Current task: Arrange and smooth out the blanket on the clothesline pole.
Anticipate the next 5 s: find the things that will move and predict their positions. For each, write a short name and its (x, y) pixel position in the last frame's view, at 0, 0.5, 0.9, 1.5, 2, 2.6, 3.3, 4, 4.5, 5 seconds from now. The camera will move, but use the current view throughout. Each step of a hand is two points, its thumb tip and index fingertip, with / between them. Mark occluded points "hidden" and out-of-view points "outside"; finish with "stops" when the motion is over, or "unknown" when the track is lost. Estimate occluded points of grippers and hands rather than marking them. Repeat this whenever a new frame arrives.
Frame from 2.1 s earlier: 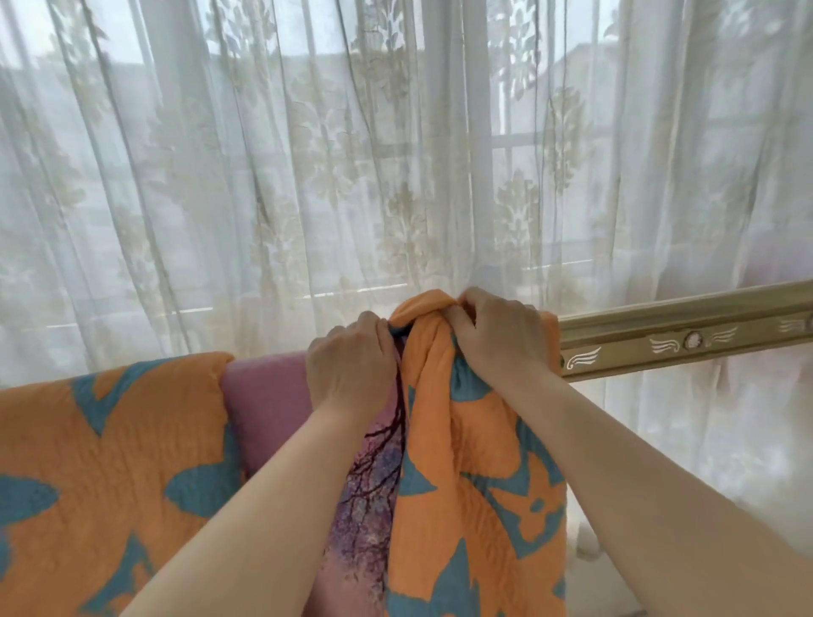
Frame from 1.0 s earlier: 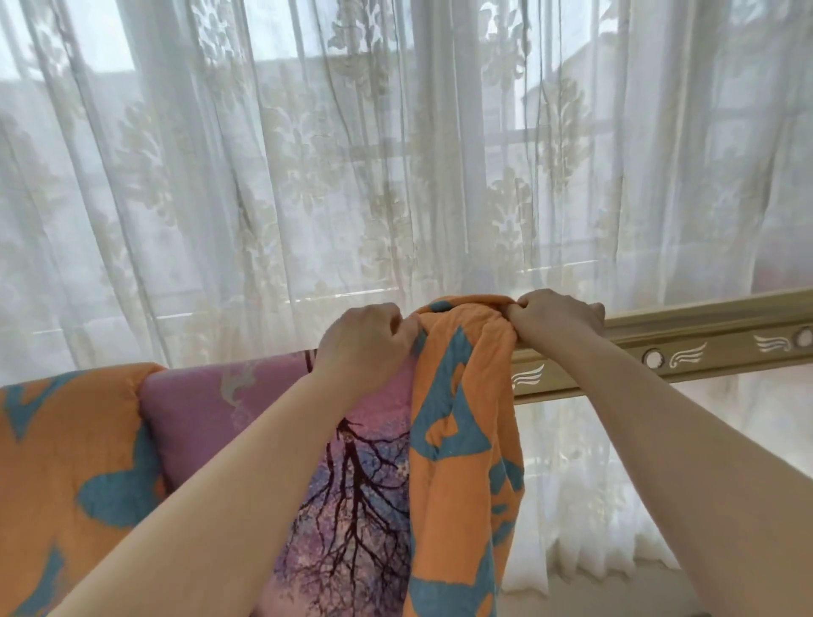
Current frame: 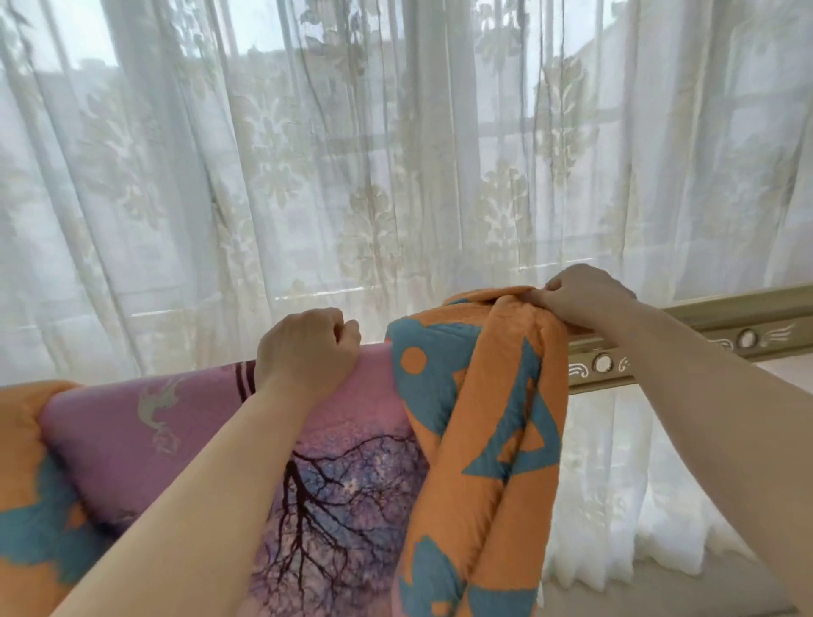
pink and orange patterned blanket: (324, 490) (434, 491) (471, 496) (455, 496) (421, 544) (425, 520) (482, 474) (590, 456) (623, 457) (673, 441)
left hand: (344, 315)/(331, 348) (436, 294)/(430, 331) (463, 288)/(463, 332) (436, 307)/(435, 351) (440, 311)/(427, 339) (431, 314)/(424, 349) (610, 295)/(597, 321) (571, 295)/(567, 323) (674, 258)/(669, 302) (632, 268)/(629, 306)
right hand: (517, 288)/(538, 312) (608, 298)/(629, 311) (705, 271)/(721, 291) (657, 264)/(657, 296) (488, 378)/(521, 329) (628, 286)/(596, 280) (674, 285)/(656, 304) (803, 262)/(806, 285) (811, 259)/outside outside

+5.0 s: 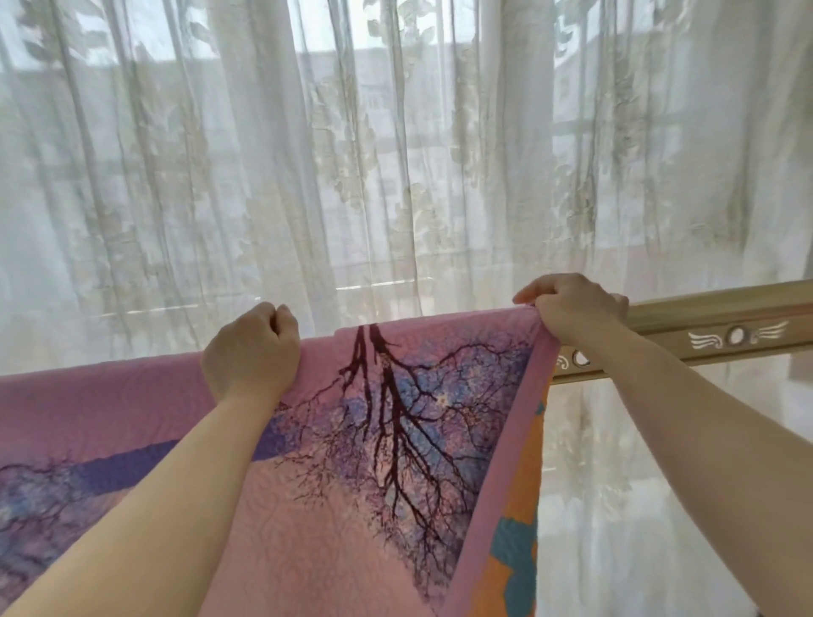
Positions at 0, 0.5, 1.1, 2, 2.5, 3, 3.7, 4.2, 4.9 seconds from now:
pink and orange patterned blanket: (260, 483) (275, 462) (287, 452) (384, 422) (393, 426) (396, 401) (499, 384) (550, 379) (638, 368)
left hand: (275, 305)/(274, 343) (297, 303)/(296, 334) (303, 300)/(301, 329) (552, 284)/(528, 306) (527, 286)/(511, 318) (517, 282)/(509, 307) (626, 265)/(611, 296) (644, 264)/(633, 296) (727, 255)/(705, 287)
right hand: (549, 295)/(519, 301) (391, 305)/(414, 345) (457, 292)/(462, 308) (589, 280)/(566, 280) (644, 279)/(640, 307) (655, 284)/(635, 297) (733, 268)/(710, 266) (773, 257)/(757, 286) outside

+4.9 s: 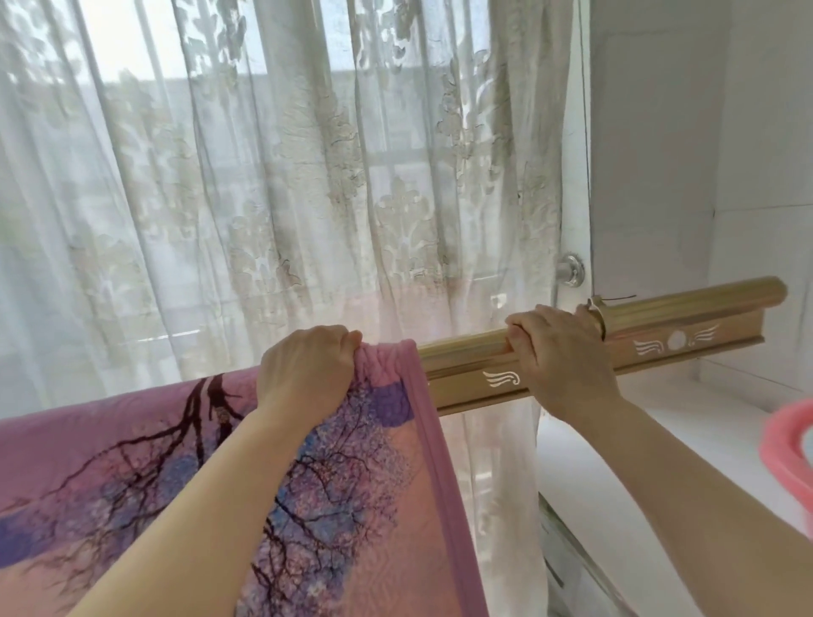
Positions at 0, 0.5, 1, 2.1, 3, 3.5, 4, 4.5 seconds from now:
pink and orange patterned blanket: (171, 490) (172, 501) (266, 466) (278, 461) (270, 521) (50, 614) outside outside
left hand: (351, 322)/(342, 358) (371, 315)/(362, 347) (447, 302)/(435, 334) (458, 301)/(447, 329) (359, 320)/(337, 366) outside outside outside
right hand: (515, 323)/(508, 334) (492, 321)/(482, 321) (535, 329)/(508, 313) (587, 347)/(573, 305) (435, 378)/(412, 318) (125, 422)/(109, 387) outside outside

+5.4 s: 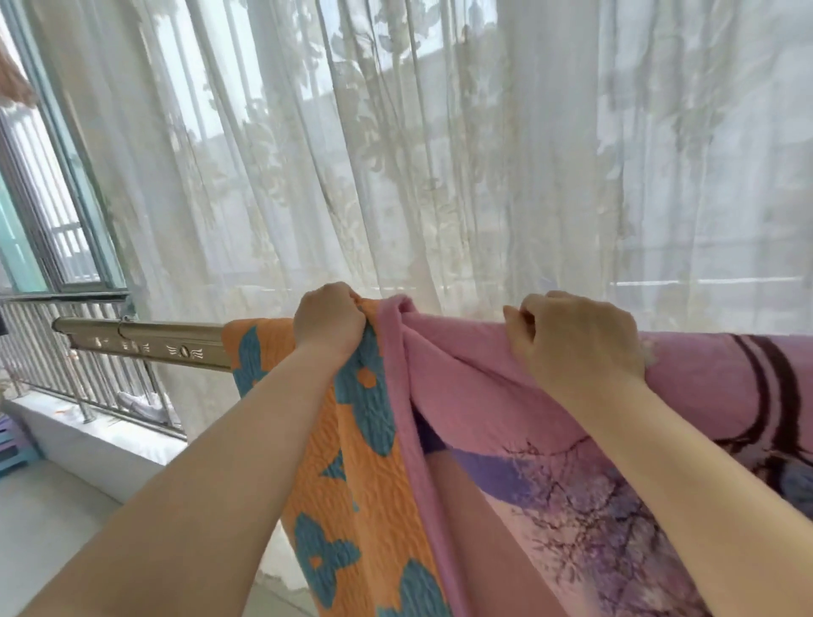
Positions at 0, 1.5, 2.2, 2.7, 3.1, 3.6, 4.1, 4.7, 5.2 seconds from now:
pink and orange patterned blanket: (572, 490) (383, 515) (325, 515) (336, 497) (287, 494) (224, 479) (184, 485) (188, 475) (173, 458)
left hand: (343, 308)/(355, 302) (229, 324)/(212, 345) (203, 316)/(182, 338) (182, 320)/(162, 341) (176, 322)/(158, 342) (133, 322)/(113, 334) (151, 355)/(174, 322) (124, 333)/(137, 354) (150, 333)/(174, 344)
right hand: (511, 300)/(534, 325) (366, 324)/(388, 345) (251, 344)/(284, 372) (251, 341)/(276, 354) (250, 350)/(259, 346) (221, 336)/(241, 343) (185, 339)/(201, 346) (185, 344)/(202, 363) (153, 327)/(185, 345)

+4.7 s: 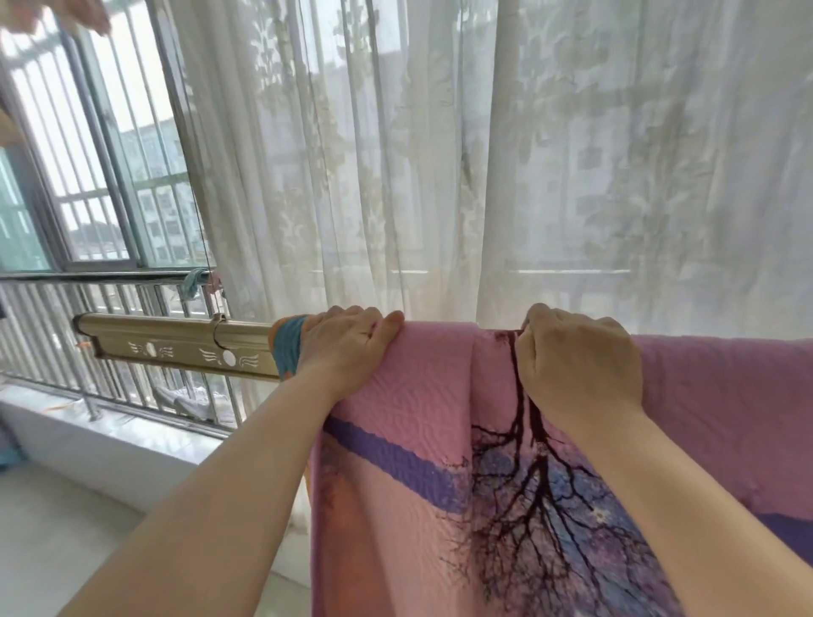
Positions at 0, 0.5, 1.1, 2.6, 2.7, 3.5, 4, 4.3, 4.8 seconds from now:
pink and orange patterned blanket: (584, 496) (586, 485) (527, 482) (515, 448) (528, 454) (569, 486) (592, 476) (585, 476) (595, 467)
left hand: (394, 309)/(383, 337) (435, 310)/(436, 326) (317, 304)/(326, 314) (258, 326)/(252, 315) (256, 326)/(252, 318) (298, 306)/(309, 297) (301, 315)/(322, 312) (256, 320)/(262, 331) (256, 334)/(283, 300)
right hand: (541, 323)/(550, 348) (491, 300)/(506, 325) (480, 313)/(489, 337) (273, 328)/(297, 314) (282, 323)/(302, 317) (428, 306)/(441, 308) (311, 312)/(334, 322) (313, 310)/(335, 334) (341, 304)/(360, 321)

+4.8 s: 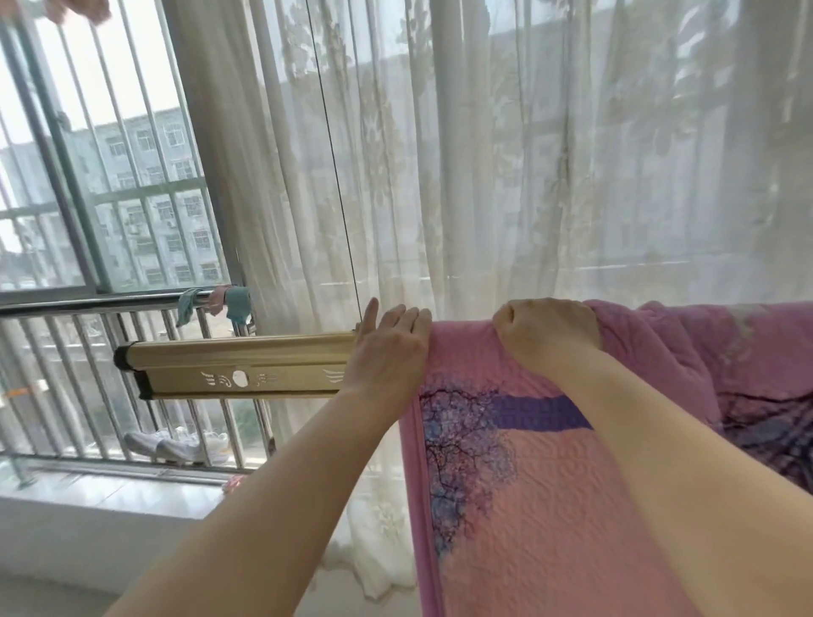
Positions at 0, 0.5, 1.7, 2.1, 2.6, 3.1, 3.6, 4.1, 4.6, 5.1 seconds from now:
pink and orange patterned blanket: (699, 439) (645, 455) (698, 508) (715, 497) (775, 569) (684, 533) (684, 533) (701, 524) (693, 533) (744, 550)
left hand: (407, 337)/(427, 300) (513, 333)/(469, 315) (429, 308)/(425, 327) (422, 318)/(416, 324) (412, 342)/(403, 329) (348, 403)/(359, 395) (295, 437)/(314, 439) (318, 449)/(352, 428) (327, 427)/(345, 408) (348, 494)/(357, 491)
right hand: (507, 297)/(506, 316) (591, 277)/(584, 286) (594, 322)/(605, 296) (519, 378)/(541, 308) (511, 420)/(530, 332) (430, 415)/(424, 365) (371, 420)/(373, 400) (342, 414)/(354, 405) (362, 415)/(378, 411) (368, 456)/(381, 457)

